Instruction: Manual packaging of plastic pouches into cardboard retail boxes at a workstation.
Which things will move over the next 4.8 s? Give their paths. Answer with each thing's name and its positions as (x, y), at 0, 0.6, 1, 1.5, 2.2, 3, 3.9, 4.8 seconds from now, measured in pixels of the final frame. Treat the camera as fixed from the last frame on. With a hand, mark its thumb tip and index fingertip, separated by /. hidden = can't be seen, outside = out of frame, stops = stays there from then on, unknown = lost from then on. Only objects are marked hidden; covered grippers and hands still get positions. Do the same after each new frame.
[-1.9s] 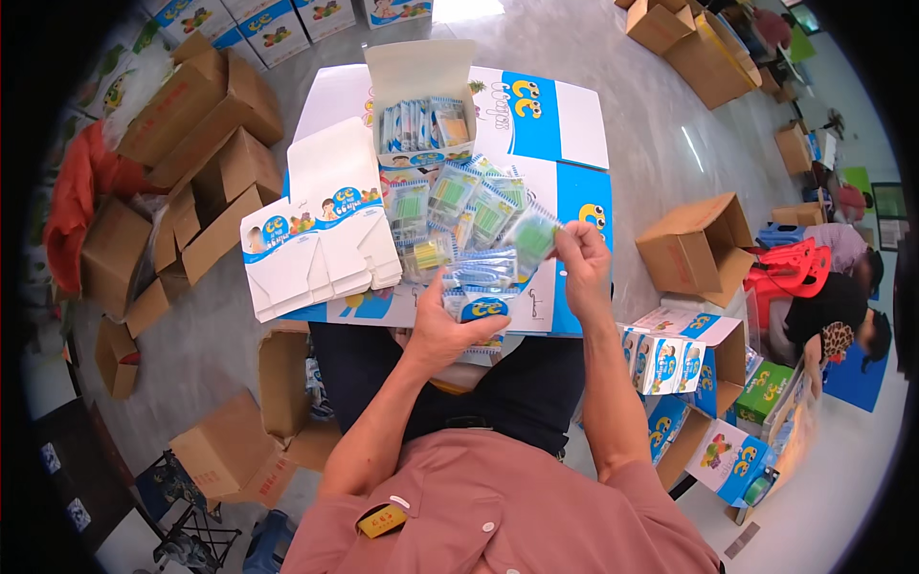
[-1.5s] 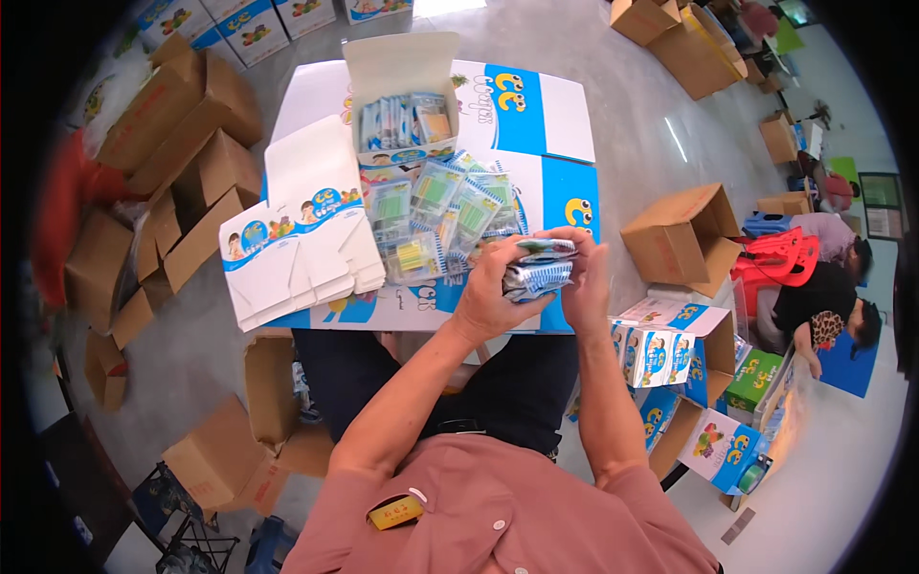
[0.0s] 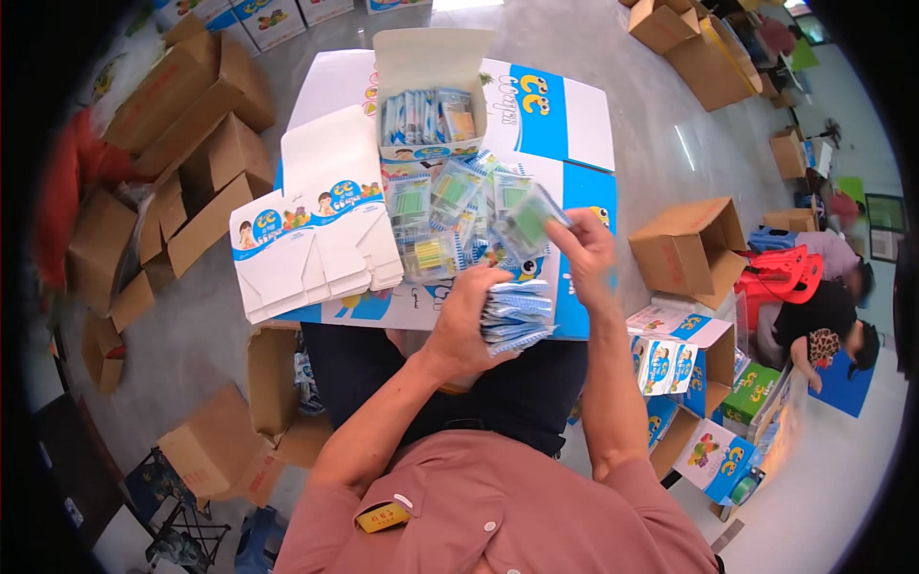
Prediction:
stack of blue-and-white plastic pouches: (517, 314) (559, 289) (573, 299) (428, 83) (426, 99) (419, 114) (432, 126) hidden
white-and-blue retail box of pouches: (431, 115) (431, 115) (431, 115) (420, 109) (425, 103) (419, 111) (435, 120) (427, 136)
left hand: (520, 339)/(507, 280) (552, 321)/(551, 235) (573, 317)/(565, 257) (447, 115)/(423, 103) (452, 114)/(381, 83) (351, 89)/(340, 83) (390, 100)/(398, 97) (386, 145)/(400, 125)
right hand: (555, 228)/(554, 223) (590, 251)/(557, 247) (626, 253)/(563, 225) (459, 113)/(469, 114) (481, 111)/(476, 104) (507, 92)/(496, 85) (476, 99)/(478, 93) (460, 131)/(438, 120)

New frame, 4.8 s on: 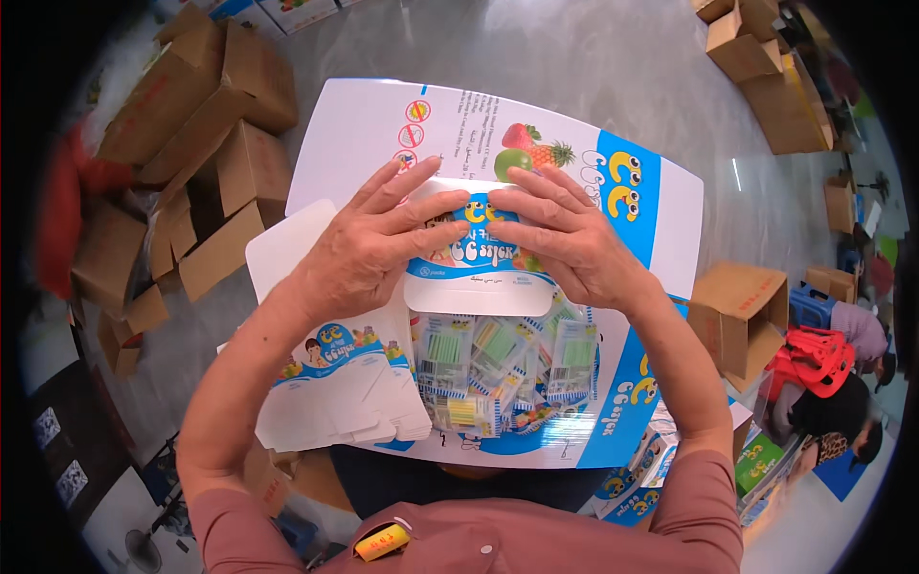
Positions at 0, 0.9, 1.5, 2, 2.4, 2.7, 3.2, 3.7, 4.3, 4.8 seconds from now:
white-and-blue retail box of pouches: (478, 241) (489, 253) (495, 244) (493, 251) (492, 252) (494, 251) (494, 250) (493, 240) (491, 235) (488, 232)
left hand: (422, 259)/(443, 225) (443, 299)/(477, 290) (451, 306)/(471, 288) (454, 311)/(476, 291) (462, 303)/(478, 292) (464, 305)/(476, 295) (454, 309)/(464, 292) (455, 300)/(472, 276) (443, 295)/(469, 280) (447, 295)/(467, 270)
right hand: (524, 254)/(496, 230) (518, 332)/(493, 315) (512, 316)/(497, 289) (506, 321)/(495, 288) (511, 311)/(495, 286) (509, 309)/(495, 289) (512, 319)/(499, 299) (509, 306)/(500, 290) (513, 303)/(509, 273) (518, 304)/(515, 274)

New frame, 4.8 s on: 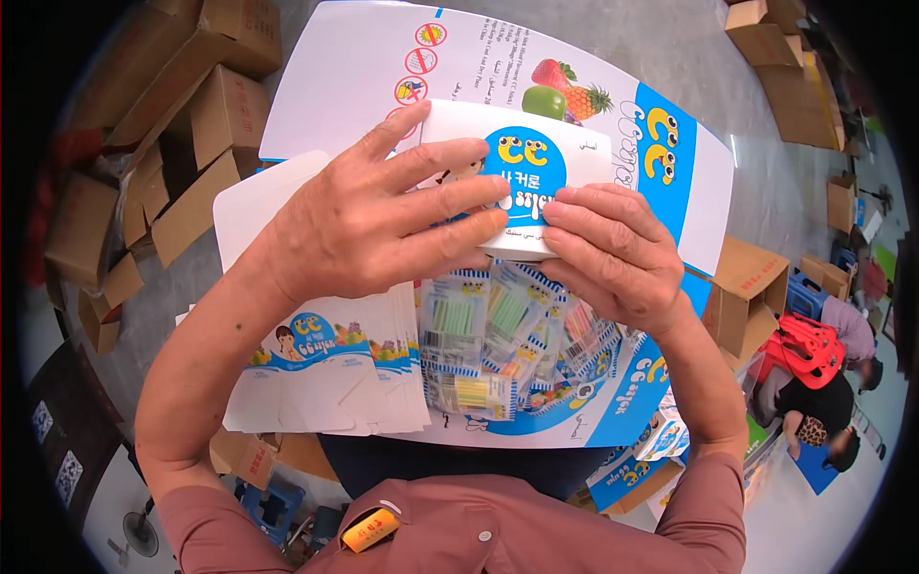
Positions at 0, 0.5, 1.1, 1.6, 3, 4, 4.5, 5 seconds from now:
white-and-blue retail box of pouches: (513, 179) (512, 178) (510, 180) (515, 185) (487, 174) (608, 404) (604, 381) (626, 405)
empty white-and-blue folding retail box: (316, 337) (316, 337) (316, 337) (316, 337) (316, 337) (307, 283) (308, 286) (299, 306)
left hand: (461, 254)/(490, 225) (446, 257)/(491, 220) (440, 247)/(488, 222) (447, 257)/(488, 232) (453, 235)/(455, 199) (278, 294)/(242, 251) (283, 309)/(240, 259) (227, 325)/(196, 306)
right hand: (546, 269)/(550, 234) (548, 268)/(550, 242) (581, 263)/(580, 235) (573, 269)/(576, 251) (508, 233)/(525, 179) (583, 413)/(593, 428) (578, 384)/(594, 392) (607, 413)/(623, 415)

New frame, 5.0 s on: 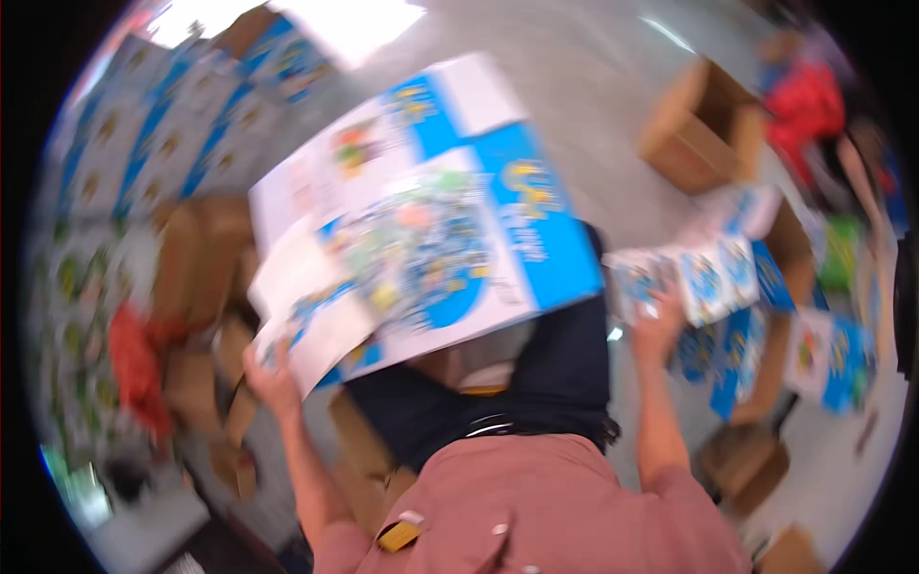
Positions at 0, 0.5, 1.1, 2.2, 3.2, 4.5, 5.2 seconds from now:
white-and-blue retail box of pouches: (646, 283) (634, 303) stops
empty white-and-blue folding retail box: (306, 309) (311, 315) (268, 336) (241, 333) (270, 440) (311, 454) (281, 352)
left hand: (279, 342)/(263, 341) (306, 343)/(282, 350) (262, 370)/(254, 369) (241, 356)/(227, 323) (219, 409)/(231, 352) (358, 489)/(269, 467) (324, 362)/(245, 365)
right hand: (639, 304)/(655, 294) (392, 289)/(398, 257) (301, 265)/(316, 258) (282, 269)/(281, 250) (356, 375)/(292, 398) (351, 432)/(337, 348) (339, 341)/(310, 267)

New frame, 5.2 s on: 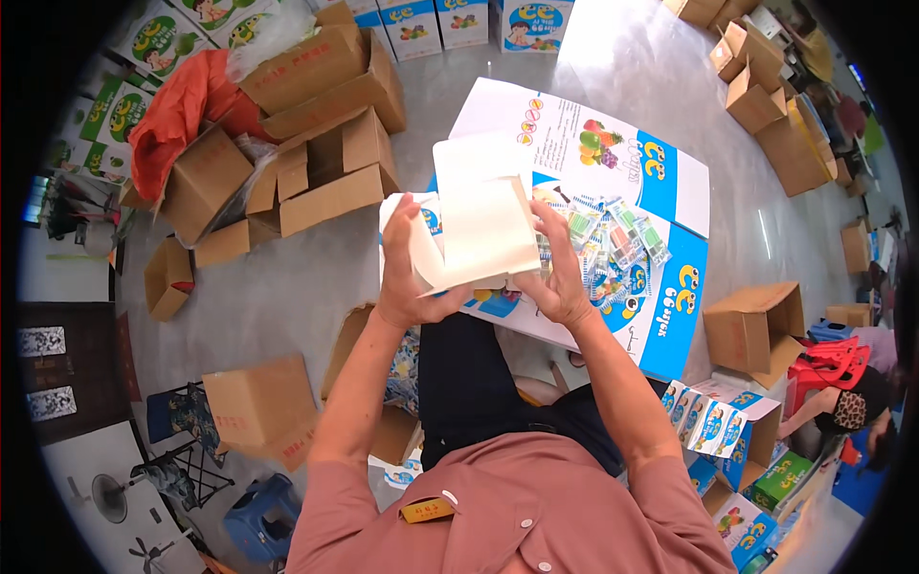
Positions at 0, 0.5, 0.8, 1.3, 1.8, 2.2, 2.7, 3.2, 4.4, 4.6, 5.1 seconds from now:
empty white-and-blue folding retail box: (477, 241) (477, 234) (478, 232) (477, 222) (482, 231) (484, 232) (494, 242) (561, 336) (554, 145) (553, 149) (590, 147)
stack of flat white-and-blue box blanks: (467, 194) (467, 194) (467, 194) (467, 194) (467, 194) (467, 194) (467, 194) (467, 194) (463, 231) stops
left hand: (466, 281)/(412, 215) (449, 244)/(397, 193) (441, 239)/(416, 194) (450, 223)/(425, 188) (451, 223)/(437, 192) (452, 220)/(441, 195) (443, 211)/(432, 197) (540, 418)/(536, 375) (426, 234)/(398, 223) (424, 238)/(399, 222) (421, 240)/(412, 225)
right hand: (514, 278)/(541, 199) (520, 229)/(530, 197) (516, 228)/(527, 183) (513, 194)/(516, 168) (503, 209)/(503, 175) (496, 211)/(500, 194) (544, 181)/(526, 162) (639, 343)/(612, 283) (563, 212)/(607, 136) (564, 206)/(596, 150) (598, 199)/(631, 164)

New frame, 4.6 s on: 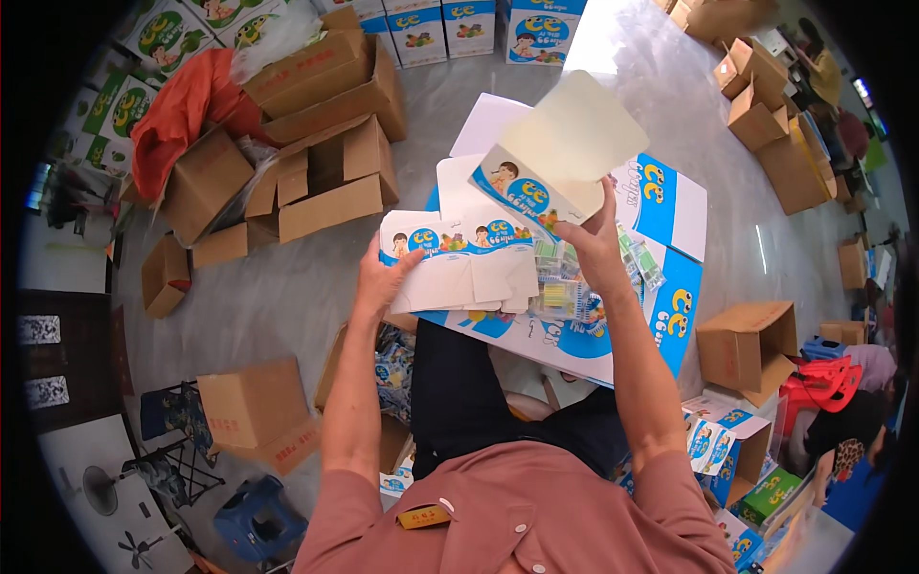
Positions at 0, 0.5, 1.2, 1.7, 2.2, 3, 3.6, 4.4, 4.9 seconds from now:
empty white-and-blue folding retail box: (553, 169) (590, 168) (595, 177) (545, 162) stops
stack of flat white-and-blue box blanks: (459, 248) (461, 251) (450, 250) (377, 264) (436, 378) (436, 290) (455, 274) (464, 278) (462, 278)
left hand: (421, 252)/(396, 234) (417, 254)/(409, 238) (395, 266)/(390, 243) (317, 322)/(326, 290) (323, 396)/(347, 345) (341, 245)/(358, 233) (412, 239)/(401, 232) (418, 242)/(405, 232) (344, 227)/(327, 212)
right hand: (561, 229)/(596, 171) (595, 222)/(630, 186) (596, 233)/(633, 194) (550, 218)/(597, 156) (487, 340)/(474, 340) (491, 269)/(483, 259) (484, 275)/(515, 255) (582, 179)/(600, 187) (588, 199)/(593, 182)

